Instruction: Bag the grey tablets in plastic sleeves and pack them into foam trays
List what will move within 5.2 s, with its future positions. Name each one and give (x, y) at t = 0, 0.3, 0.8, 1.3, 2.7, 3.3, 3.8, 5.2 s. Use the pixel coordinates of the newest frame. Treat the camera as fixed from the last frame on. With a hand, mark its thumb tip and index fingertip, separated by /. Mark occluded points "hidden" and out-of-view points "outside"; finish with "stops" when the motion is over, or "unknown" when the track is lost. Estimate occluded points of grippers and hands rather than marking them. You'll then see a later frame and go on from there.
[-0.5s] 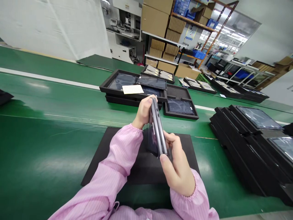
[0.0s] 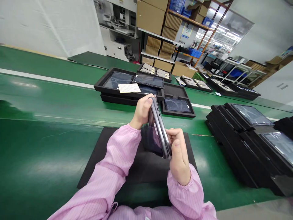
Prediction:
right hand: (175, 139)/(163, 135) (163, 144)/(161, 134) (154, 160)/(159, 135) (153, 163)/(156, 134) (154, 156)/(156, 136) (154, 168)/(158, 137) (157, 155)/(160, 144) (158, 159)/(163, 131)

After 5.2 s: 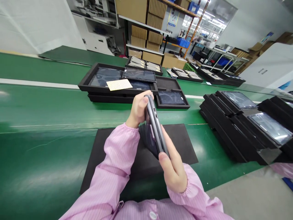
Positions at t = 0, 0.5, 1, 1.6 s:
right hand: (161, 152)/(163, 124) (167, 147)/(167, 124) (163, 151)/(166, 124) (161, 157)/(165, 127)

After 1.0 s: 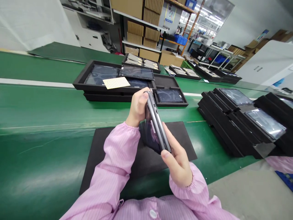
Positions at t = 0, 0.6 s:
right hand: (164, 149)/(167, 122) (162, 155)/(166, 125)

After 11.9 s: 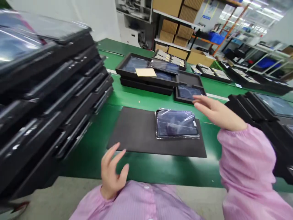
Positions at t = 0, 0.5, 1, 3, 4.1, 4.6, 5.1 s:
pair of grey tablets in plastic sleeves: (177, 123) (175, 123) (177, 123) (186, 108) (196, 104) stops
left hand: (125, 160)/(124, 144) (161, 122)/(154, 119) (159, 113)/(154, 114) (176, 77)/(180, 93) (188, 80)/(183, 96) stops
right hand: (190, 106)/(188, 100) (190, 126)/(192, 126) (191, 128)/(194, 130) (190, 99)/(182, 91) (198, 126)/(206, 100) (196, 128)/(206, 99) (198, 117)/(199, 99)

